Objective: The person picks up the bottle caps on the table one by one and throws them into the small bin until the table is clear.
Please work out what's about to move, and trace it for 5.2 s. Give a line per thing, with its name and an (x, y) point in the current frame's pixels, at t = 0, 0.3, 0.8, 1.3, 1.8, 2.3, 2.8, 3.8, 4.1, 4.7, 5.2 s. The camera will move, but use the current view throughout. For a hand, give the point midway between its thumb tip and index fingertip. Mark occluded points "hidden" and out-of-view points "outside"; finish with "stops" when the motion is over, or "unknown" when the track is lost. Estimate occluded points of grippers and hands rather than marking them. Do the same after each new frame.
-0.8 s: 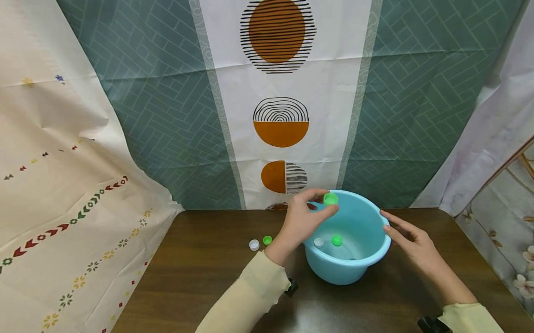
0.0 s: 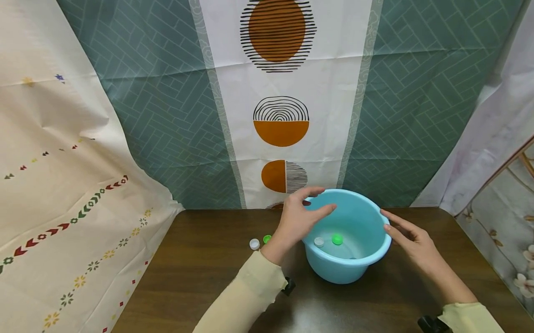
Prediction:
white bottle cap: (255, 244) (255, 244) (255, 244) (255, 244) (255, 244) (255, 244) (255, 244) (254, 244) (252, 246) (247, 243) (247, 231)
left hand: (328, 198) (315, 195) (281, 201) (255, 218) (252, 231) (254, 240) (256, 245) (255, 247) (252, 248) (246, 246) (246, 233)

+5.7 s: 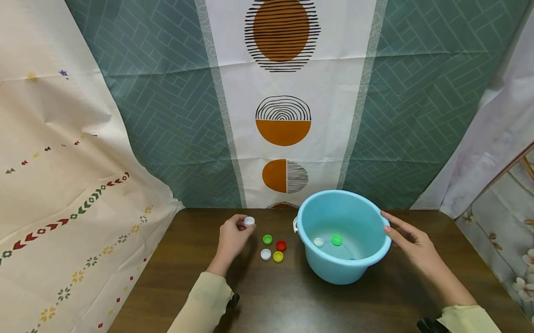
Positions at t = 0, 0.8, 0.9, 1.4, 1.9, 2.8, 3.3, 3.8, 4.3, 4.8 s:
white bottle cap: (249, 221) (259, 210) (261, 208) (272, 200) (285, 196) (315, 197) (326, 198) (329, 198) hidden hidden
left hand: (249, 223) (259, 211) (262, 209) (273, 202) (287, 198) (317, 199) (328, 199) stops

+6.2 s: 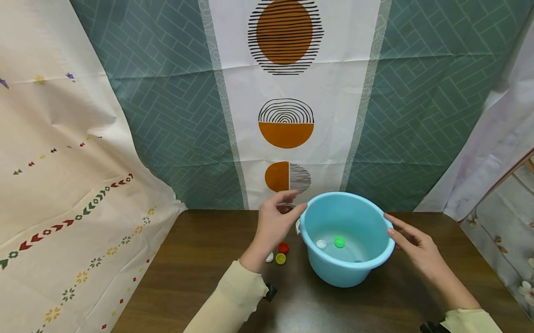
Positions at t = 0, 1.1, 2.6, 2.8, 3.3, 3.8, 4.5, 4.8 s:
left hand: (300, 199) (268, 211) (266, 242) (266, 245) (268, 254) (269, 254) (267, 259) (263, 258)

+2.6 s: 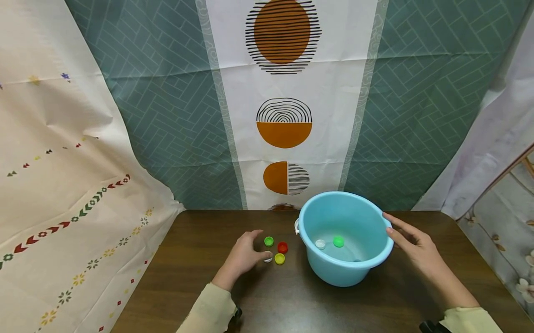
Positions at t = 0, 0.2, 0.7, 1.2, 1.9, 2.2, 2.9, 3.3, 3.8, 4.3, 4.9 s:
white bottle cap: (268, 259) (268, 259) (268, 259) (267, 255) (266, 256) (262, 253) (252, 235) (252, 224) (255, 215) (262, 209) (276, 205)
left hand: (265, 242) (265, 245) (267, 254) (268, 255) (266, 259) (262, 258) (252, 236) (252, 226) (255, 216) (263, 210) (278, 205)

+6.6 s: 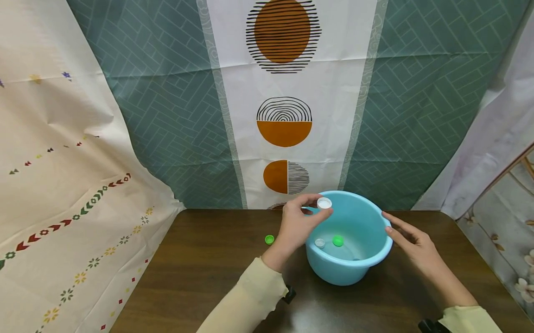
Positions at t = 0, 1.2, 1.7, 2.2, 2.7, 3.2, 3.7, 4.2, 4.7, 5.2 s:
white bottle cap: (324, 203) (333, 203) (335, 248) stops
left hand: (325, 203) (335, 203) (334, 203) (317, 198) (283, 198) (263, 209) (263, 227) (268, 237) (271, 243) (269, 246)

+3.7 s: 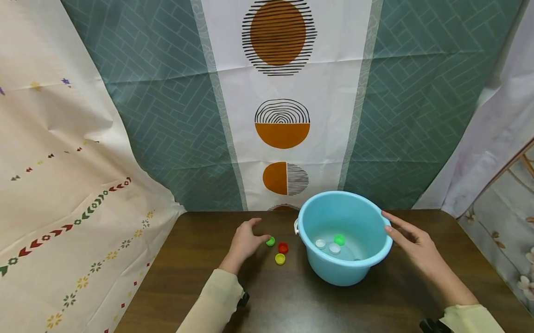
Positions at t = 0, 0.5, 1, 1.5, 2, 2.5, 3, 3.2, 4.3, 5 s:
green bottle cap: (270, 241) (270, 241) (270, 241) (272, 244) (263, 235) (260, 224) (261, 213) (262, 211) (281, 200) (306, 200)
left hand: (263, 228) (268, 239) (271, 245) (269, 247) (262, 237) (259, 226) (261, 214) (263, 211) (282, 201) (306, 202)

